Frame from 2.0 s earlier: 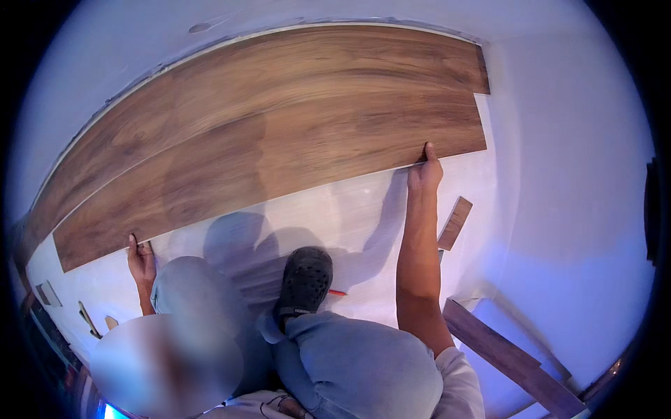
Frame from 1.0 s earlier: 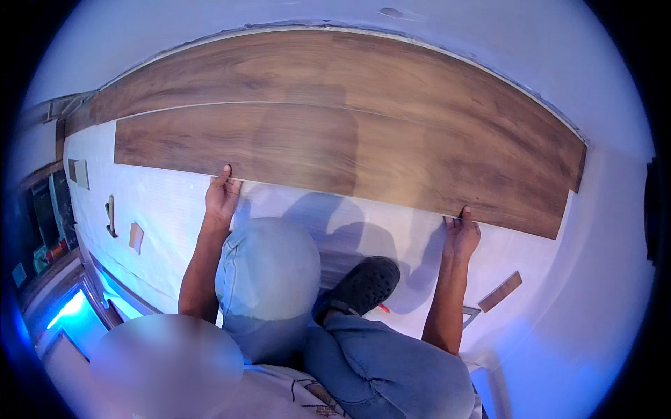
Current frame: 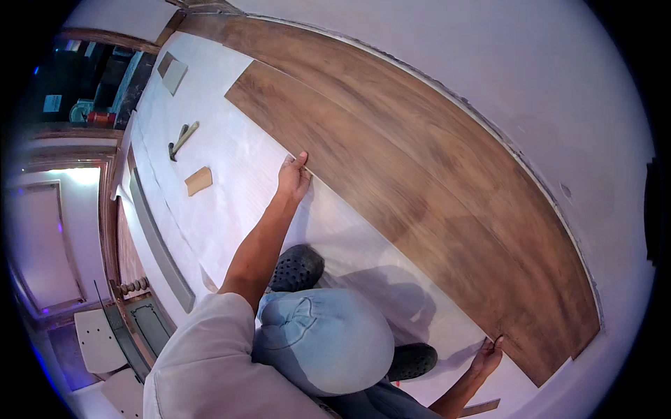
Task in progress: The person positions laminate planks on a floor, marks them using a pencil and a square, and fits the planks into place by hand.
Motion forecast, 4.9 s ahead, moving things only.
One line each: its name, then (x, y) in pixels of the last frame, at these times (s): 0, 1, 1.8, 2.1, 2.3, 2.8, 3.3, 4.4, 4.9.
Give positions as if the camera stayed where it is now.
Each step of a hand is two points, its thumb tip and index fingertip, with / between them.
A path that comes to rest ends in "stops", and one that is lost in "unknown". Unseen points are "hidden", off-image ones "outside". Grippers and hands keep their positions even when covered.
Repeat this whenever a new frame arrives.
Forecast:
long wood-grain laminate plank: (393, 194) (445, 246) (456, 260) (461, 262) (460, 257) (469, 263) (470, 264) (451, 251) (472, 264)
left hand: (303, 152)/(303, 146) (274, 135)/(281, 134) (284, 137)/(293, 138) (278, 129)/(286, 129) (269, 128)/(278, 128) (289, 138)/(298, 139) (290, 140)/(300, 141) (298, 148)/(303, 149) (292, 140)/(300, 148)

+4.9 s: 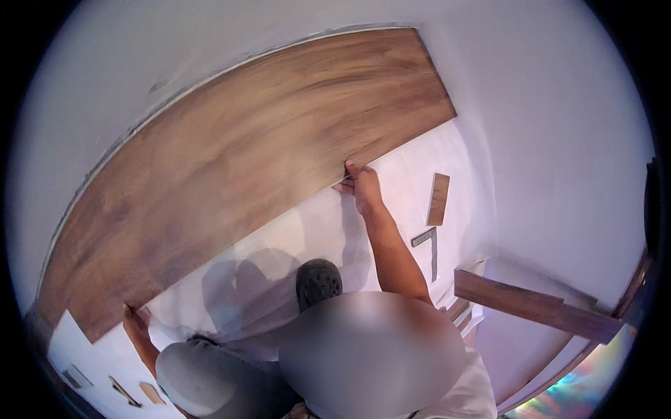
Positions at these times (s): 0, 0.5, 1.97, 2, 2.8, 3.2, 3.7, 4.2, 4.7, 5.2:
long wood-grain laminate plank: (246, 183) (298, 155) (323, 145) (325, 146) (332, 144) (329, 147) (317, 151) (299, 163) (302, 165) (314, 148)
left hand: (117, 309)/(125, 304) (272, 133)/(276, 103) (321, 121)/(339, 82) (321, 121)/(339, 82) (319, 121)/(337, 83) (320, 120)/(339, 81) (321, 109)/(338, 77) (319, 80)/(329, 63) stops
right hand: (341, 159)/(335, 164) (347, 160)/(341, 167) (376, 155)/(377, 166) (377, 154)/(378, 166) (404, 133)/(400, 147) (404, 134)/(400, 149) (406, 130)/(403, 153) (411, 125)/(406, 148) (409, 127)/(417, 141) (366, 117)/(379, 92)

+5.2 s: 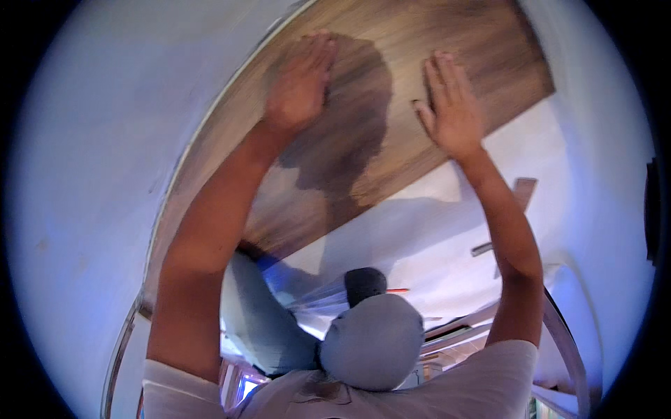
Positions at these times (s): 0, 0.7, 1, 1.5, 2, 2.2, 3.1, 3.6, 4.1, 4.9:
long wood-grain laminate plank: (341, 173) (388, 142) (388, 139) (388, 140) (371, 142) (242, 216) stops
left hand: (326, 74)/(333, 43) (311, 75)/(320, 44) (307, 76)/(318, 45) (308, 78)/(318, 45) (315, 77)/(326, 46) (315, 80)/(322, 49) (302, 189)/(290, 171) (222, 278)/(227, 279) (215, 276)/(221, 274) (203, 268)/(200, 277)
right hand: (416, 104)/(428, 62) (520, 55)/(534, 49) (524, 64)/(542, 63) (530, 80)/(551, 92) (529, 80)/(546, 94) (486, 76)/(514, 72) (434, 76)/(442, 49) (380, 132)/(390, 100) (338, 170)/(335, 138) (343, 164)/(341, 131)

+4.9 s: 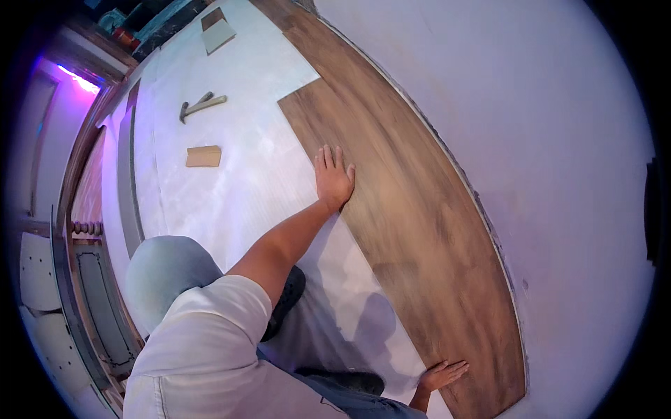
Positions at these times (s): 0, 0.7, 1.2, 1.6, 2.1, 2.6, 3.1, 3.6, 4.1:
left hand: (352, 166)/(337, 148) (371, 152)/(373, 126) (337, 113)/(341, 100) (320, 100)/(314, 90) (307, 111)/(298, 104) (323, 116)/(315, 109) (284, 82)/(279, 76) (250, 61)/(247, 55) (249, 61)/(246, 55)
right hand: (448, 361)/(467, 361) (431, 279)/(456, 267) (437, 285)/(459, 273) (441, 298)/(463, 282) (369, 142)/(362, 129) (335, 79)/(333, 65) (336, 74)/(336, 62) (338, 77)/(339, 68) (336, 78)/(338, 69)

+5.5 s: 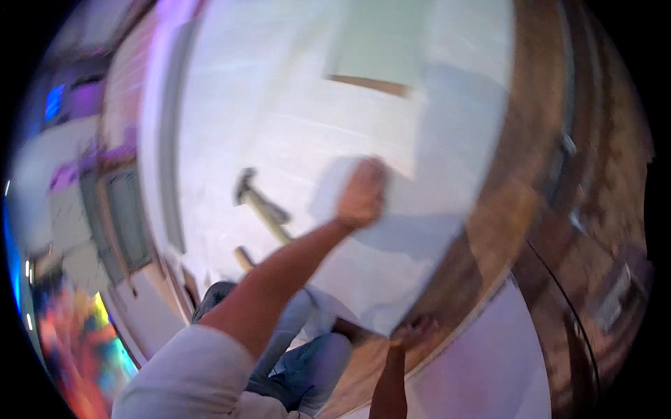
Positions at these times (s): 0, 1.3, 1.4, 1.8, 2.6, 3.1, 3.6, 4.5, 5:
long laminate plank with grey backing: (171, 136) (171, 136) (171, 136) (180, 152) (176, 168) (166, 176) (184, 206) (247, 260) (245, 345)
left hand: (378, 194)/(383, 170) (215, 244)/(213, 239) (215, 246)/(212, 240) (195, 230)/(183, 219) (209, 237)/(188, 223) (190, 237)/(190, 224) (205, 263)/(213, 254) (165, 194)/(177, 183) unknown
right hand: (413, 324)/(428, 316) (317, 388)/(319, 386) (334, 398)/(335, 396) (357, 381)/(360, 379) (317, 349)/(325, 346) (299, 346)/(308, 343) (254, 308)/(262, 301) (269, 359)/(278, 357) (248, 374)/(248, 371)

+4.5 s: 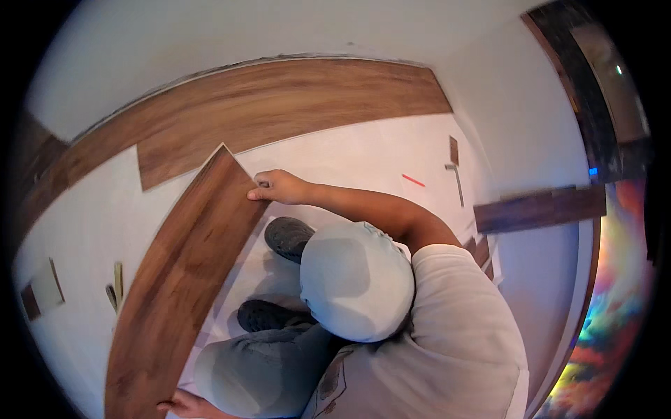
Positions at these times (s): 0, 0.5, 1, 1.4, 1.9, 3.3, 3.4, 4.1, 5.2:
long laminate plank with grey backing: (163, 304) (124, 234) (97, 90) (385, 68) (365, 146) (388, 149) (388, 150) (383, 152) (383, 152)
small laminate offcut: (454, 150) (454, 150) (454, 150) (454, 150) (451, 151) (440, 140) (440, 140) (442, 135) (444, 129)
right hand: (254, 199)/(255, 194) (422, 200)/(421, 203) (403, 187)/(402, 184) (425, 203)/(425, 203) (443, 159)/(452, 160) (443, 142)/(440, 144) (443, 143)/(440, 145) (444, 140)/(445, 136) (443, 140)/(444, 137)

